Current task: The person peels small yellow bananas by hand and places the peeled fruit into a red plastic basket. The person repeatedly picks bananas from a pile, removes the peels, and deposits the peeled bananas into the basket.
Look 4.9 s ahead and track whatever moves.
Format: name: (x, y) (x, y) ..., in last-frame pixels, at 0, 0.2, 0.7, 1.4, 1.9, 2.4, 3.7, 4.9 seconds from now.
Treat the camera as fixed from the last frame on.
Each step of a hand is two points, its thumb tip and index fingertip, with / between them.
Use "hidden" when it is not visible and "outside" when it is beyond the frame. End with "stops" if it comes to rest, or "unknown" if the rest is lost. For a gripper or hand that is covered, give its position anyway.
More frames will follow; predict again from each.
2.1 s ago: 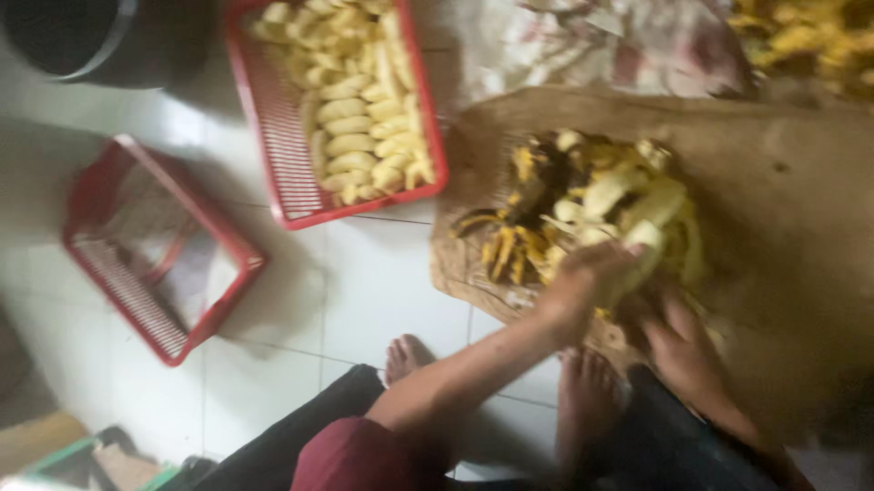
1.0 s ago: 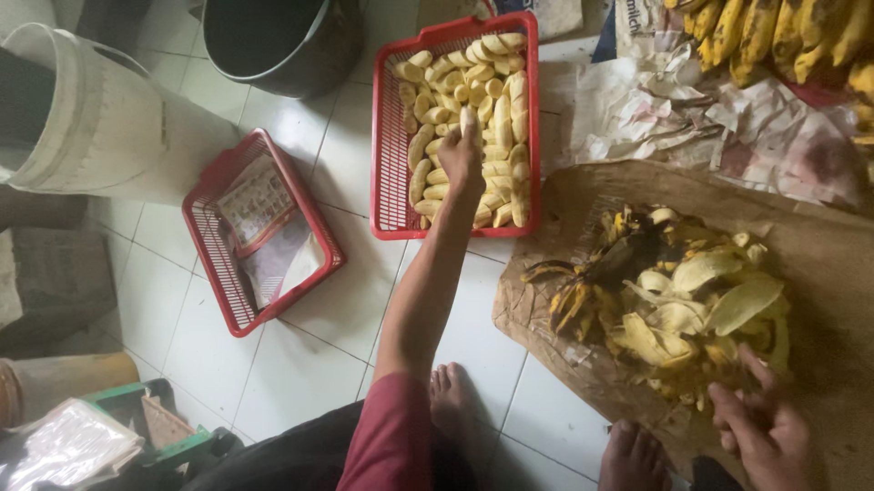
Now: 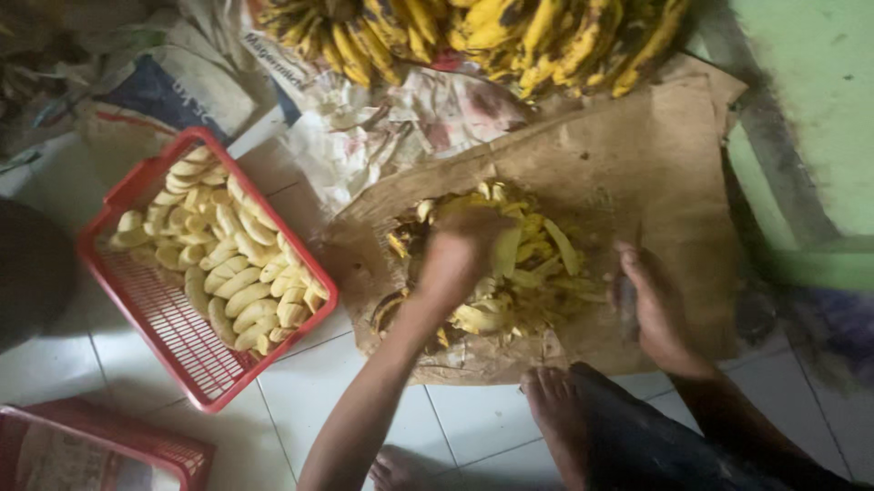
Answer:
small knife: (627, 293) (628, 312) (578, 322) (563, 317) (565, 332) (576, 288) (528, 304) hidden
small banana: hidden hidden (554, 270) (511, 279) (505, 300) (479, 305) (483, 269) (498, 283)
left hand: (485, 244)/(507, 221) (568, 248)/(565, 226) (560, 288)/(554, 249) (490, 305)/(483, 268) (495, 318)/(484, 279) (465, 326)/(458, 302) (493, 274)/(500, 247) (502, 275)/(514, 268)
right hand: (630, 257)/(617, 245) (632, 268)/(614, 273) (580, 302)/(566, 275) (557, 279)/(541, 280) (541, 305)/(515, 296) (565, 251)/(554, 239) (521, 300)/(515, 255) (524, 307)/(517, 295)

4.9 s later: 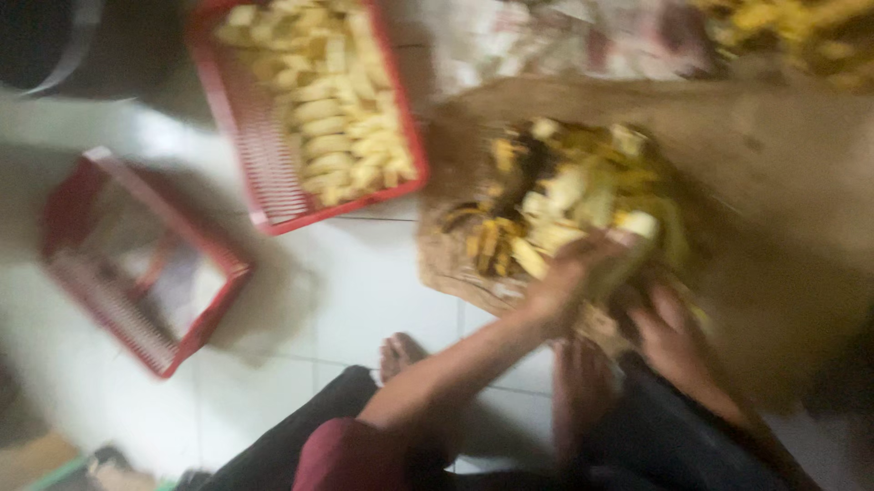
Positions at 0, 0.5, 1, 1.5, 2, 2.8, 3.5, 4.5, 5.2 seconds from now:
small knife: hidden hidden hidden (726, 302) (670, 291) (629, 257) (624, 259) (653, 266) (620, 259)
small banana: (623, 252) (472, 147) (317, 68) (321, 71) stops
small banana: hidden hidden hidden hidden (646, 225) (603, 233) (601, 242) (581, 259) (612, 206)
left hand: (617, 245)/(629, 243) (463, 154)/(477, 153) (310, 47)/(303, 41) (392, 78)/(379, 42) (655, 227)/(676, 196) (595, 248)/(606, 217) (590, 260)/(595, 218) (583, 283)/(586, 239) (605, 221)/(617, 192)
right hand: (623, 287)/(616, 272) (632, 282)/(643, 246) (657, 287)/(675, 251) (756, 261)/(737, 237) (695, 265)/(666, 250) (649, 247)/(621, 249) (630, 266)/(605, 254) (655, 262)/(606, 278) (622, 262)/(626, 212)

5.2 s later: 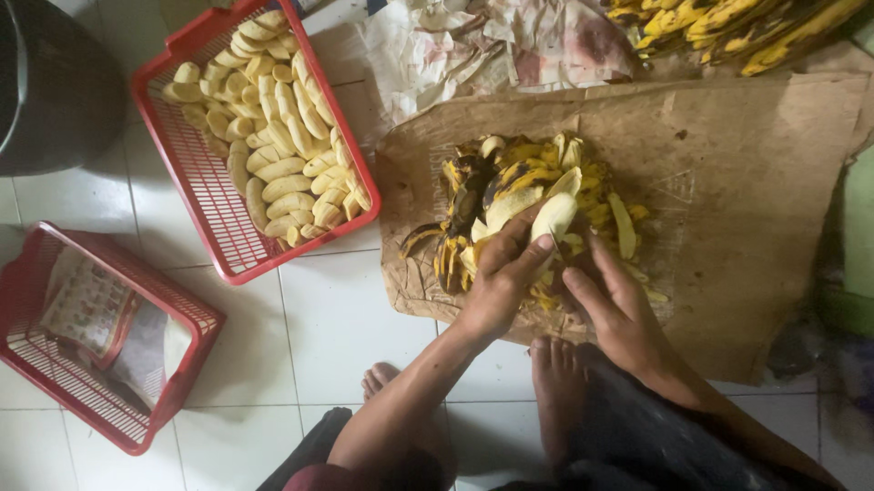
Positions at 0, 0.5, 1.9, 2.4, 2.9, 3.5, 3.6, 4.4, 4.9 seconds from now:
small knife: (569, 270) (569, 284) hidden hidden (631, 266) (591, 239) (589, 245) (577, 256) (604, 264)
small banana: (552, 222) (546, 235) (298, 157) (260, 120) (253, 127) stops
small banana: hidden hidden hidden hidden hidden (566, 212) (563, 222) (550, 233) (545, 256)
left hand: (548, 236)/(558, 206) (548, 231)/(558, 225) (304, 152)/(311, 142) (262, 118)/(237, 98) (417, 122)/(420, 103) (579, 229)/(589, 194) (569, 227)/(580, 200) (540, 256)/(537, 212) (564, 300)/(563, 269)
right hand: (571, 273)/(570, 223) (567, 269)/(562, 234) (576, 281)/(593, 238) (600, 285)/(612, 246) (643, 233)/(626, 217) (593, 247)/(598, 223) (586, 247)/(596, 221) (583, 275)/(566, 226) (586, 231)/(572, 228)

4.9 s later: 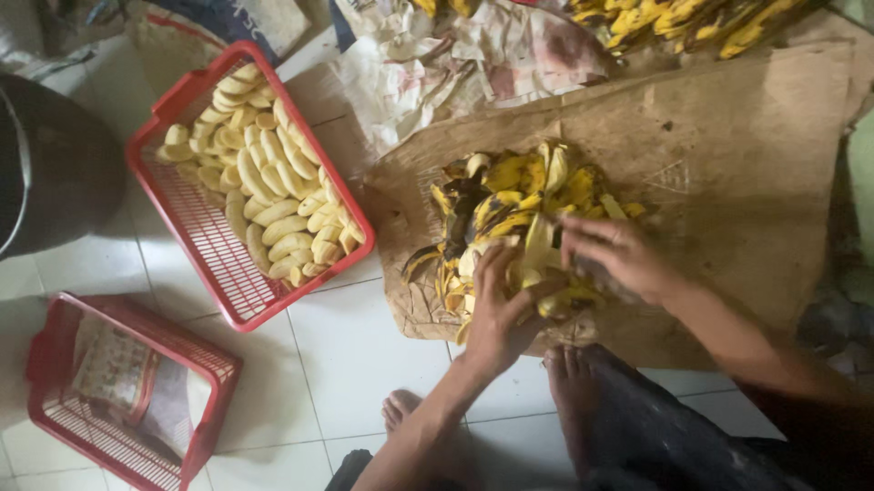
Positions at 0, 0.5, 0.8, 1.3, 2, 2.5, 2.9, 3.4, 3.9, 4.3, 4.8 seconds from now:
small knife: (594, 269) (549, 252) (550, 269) (526, 268) (540, 271) hidden hidden hidden hidden (624, 253) (572, 243)
small banana: (530, 273) (484, 267) (460, 274) (467, 242) (481, 239) (493, 244) (469, 260) (192, 213) (206, 197) (238, 188) (238, 188)
left hand: (556, 313)/(548, 284) (477, 295)/(463, 270) (479, 284)/(461, 247) (483, 247)/(489, 213) (494, 228)/(508, 222) (501, 236)/(514, 228) (480, 236)/(494, 233) (207, 200)/(216, 204) (223, 187)/(201, 175) (454, 166)/(473, 143) (564, 244)/(558, 207)
right hand: (571, 239)/(558, 237) (537, 249)/(528, 271) (549, 267)/(518, 277) (527, 274)/(526, 224) (536, 274)/(534, 231) (533, 284)/(525, 247) (536, 293)/(530, 252) (567, 286)/(575, 242) (558, 267)/(559, 236) (631, 215)/(607, 223) (578, 257)/(575, 236)

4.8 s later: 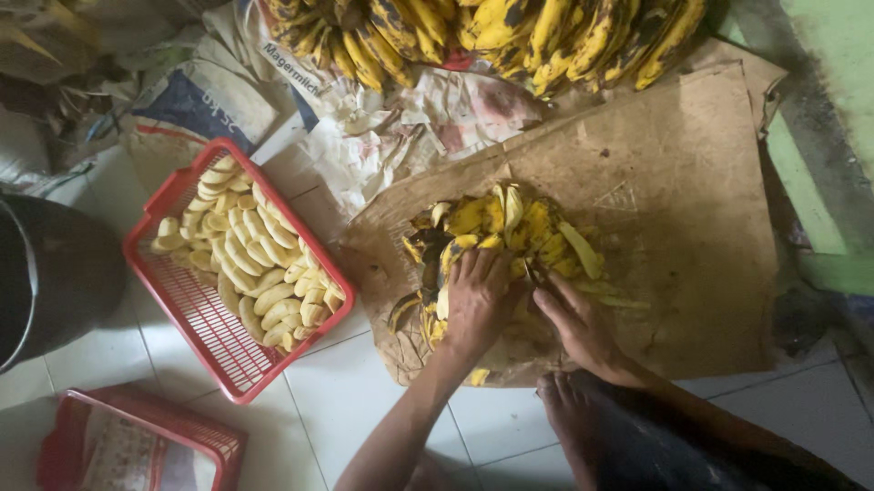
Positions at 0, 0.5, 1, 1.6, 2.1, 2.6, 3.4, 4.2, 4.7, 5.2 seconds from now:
small knife: (537, 282) (555, 313) (518, 309) (502, 315) (489, 320) (502, 311) (511, 348) (488, 368) (503, 378) (512, 344)
small banana: (503, 273) (497, 284) (497, 304) (480, 332) (455, 339) (460, 338) (448, 342) (439, 355) (451, 355) (437, 365)
left hand: (524, 286)/(512, 253) (488, 303)/(473, 280) (495, 321)/(480, 290) (502, 342)/(498, 324) (467, 352)/(451, 334) (469, 357)/(458, 343) (454, 362)/(438, 349) (445, 381)/(426, 372) (457, 381)/(438, 362) (452, 379)/(429, 346)
right hand: (542, 296)/(541, 275) (548, 278)/(536, 288) (529, 324)/(501, 293) (473, 266)/(451, 243) (495, 328)/(478, 302) (504, 312)/(494, 304) (495, 319)/(483, 335) (473, 342)/(467, 338) (486, 347)/(476, 333) (484, 355)/(470, 342)

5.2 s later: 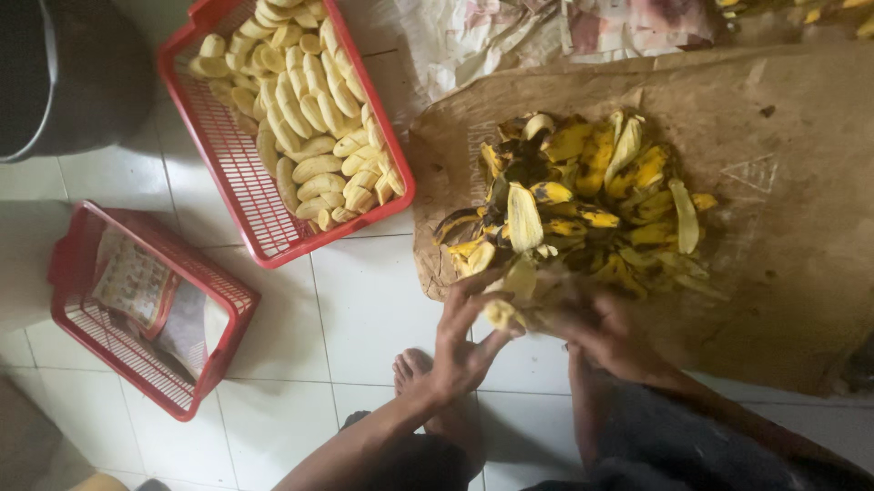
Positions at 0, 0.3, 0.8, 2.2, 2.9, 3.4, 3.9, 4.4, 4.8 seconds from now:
small knife: (596, 306) (619, 285) (635, 276) (619, 286) hidden hidden (608, 274) hidden hidden
small banana: (508, 306) (527, 235) (597, 235) (601, 250) (598, 236) (510, 205) (399, 197) (257, 218) (255, 201)
left hand: (519, 324)/(506, 284) (522, 238)/(536, 208) (602, 248)/(604, 213) (602, 247)/(613, 238) (593, 227)/(607, 232) (505, 203)/(515, 189) (391, 194)/(403, 180) (266, 216)/(277, 218) (259, 222)/(260, 227)
right hand: (561, 309)/(543, 290) (628, 269)/(592, 244) (637, 274)/(639, 224) (616, 275)/(619, 228) (605, 291)/(599, 253) (585, 292)/(575, 250) (610, 267)/(601, 231) (608, 242)/(603, 221) (602, 238)/(598, 221)

